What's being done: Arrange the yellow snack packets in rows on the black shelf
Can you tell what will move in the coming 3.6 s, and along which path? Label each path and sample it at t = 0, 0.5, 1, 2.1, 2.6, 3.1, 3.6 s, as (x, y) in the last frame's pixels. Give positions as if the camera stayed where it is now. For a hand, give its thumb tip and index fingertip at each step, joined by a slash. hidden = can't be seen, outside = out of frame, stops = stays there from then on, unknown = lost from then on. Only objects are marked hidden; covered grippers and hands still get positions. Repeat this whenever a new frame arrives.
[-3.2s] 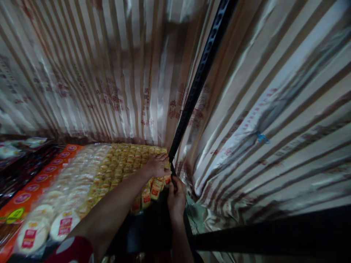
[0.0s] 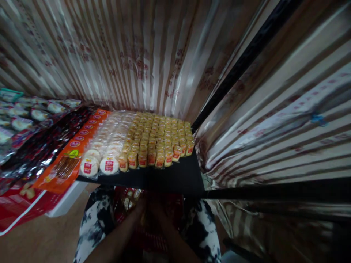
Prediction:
yellow snack packet: hidden hidden hidden (181, 181) (192, 162) (185, 155) (184, 152)

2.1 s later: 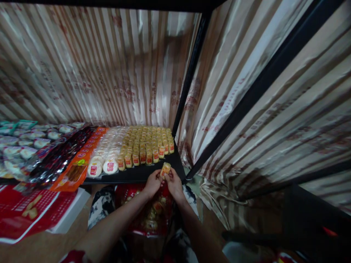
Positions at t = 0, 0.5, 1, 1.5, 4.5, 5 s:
yellow snack packet: (166, 169) (173, 155) (168, 152) stops
yellow snack packet: hidden hidden hidden hidden (142, 216) (144, 202)
left hand: (162, 176)/(164, 171) (166, 161)/(167, 156) (164, 159)/(165, 153) (165, 163)/(168, 155) (141, 209)/(143, 210) (142, 203)/(142, 195)
right hand: (165, 173)/(166, 167) (173, 158)/(175, 152) (169, 154)/(170, 150) (169, 153)/(169, 151) (140, 206)/(141, 208) (150, 192)/(148, 195)

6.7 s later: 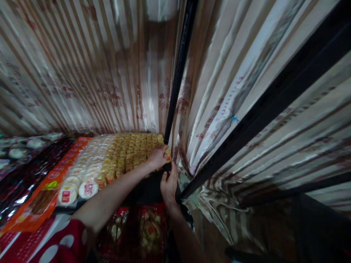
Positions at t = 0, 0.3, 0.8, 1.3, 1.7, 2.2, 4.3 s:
yellow snack packet: (167, 153) (165, 137) (167, 135) (168, 138) (167, 140) hidden hidden
left hand: (165, 154)/(169, 148) (162, 137)/(166, 131) (164, 134)/(169, 130) (167, 138)/(170, 135) (166, 138)/(170, 139) (166, 141)/(168, 142) (166, 138)/(167, 137)
right hand: (166, 173)/(172, 162) (164, 157)/(169, 152) (163, 154)/(166, 149) stops

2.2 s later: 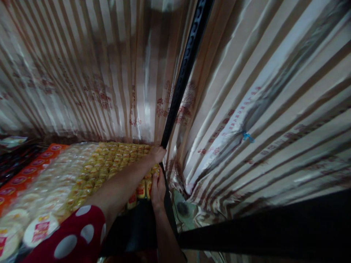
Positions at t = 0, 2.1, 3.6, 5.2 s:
left hand: (161, 155)/(163, 156) (161, 151)/(163, 149) outside outside
right hand: (157, 174)/(159, 167) (158, 174)/(161, 166) outside unknown

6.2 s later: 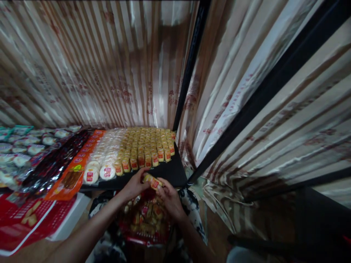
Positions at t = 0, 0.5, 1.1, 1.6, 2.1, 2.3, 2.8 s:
yellow snack packet: (152, 181) (160, 167) (172, 135) (176, 136) hidden hidden hidden
left hand: (150, 183)/(150, 170) (159, 166)/(158, 158) (170, 135)/(171, 128) (175, 136)/(179, 134) (179, 137)/(179, 136) (176, 138)/(177, 139) unknown
right hand: (158, 186)/(158, 179) (169, 171)/(170, 165) (172, 149)/(175, 146) stops

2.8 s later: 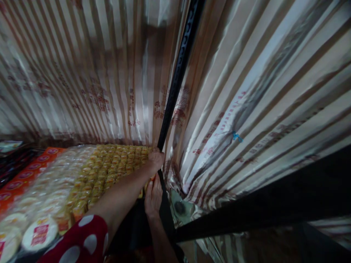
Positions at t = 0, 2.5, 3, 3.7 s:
right hand: (152, 182)/(156, 173) outside outside outside

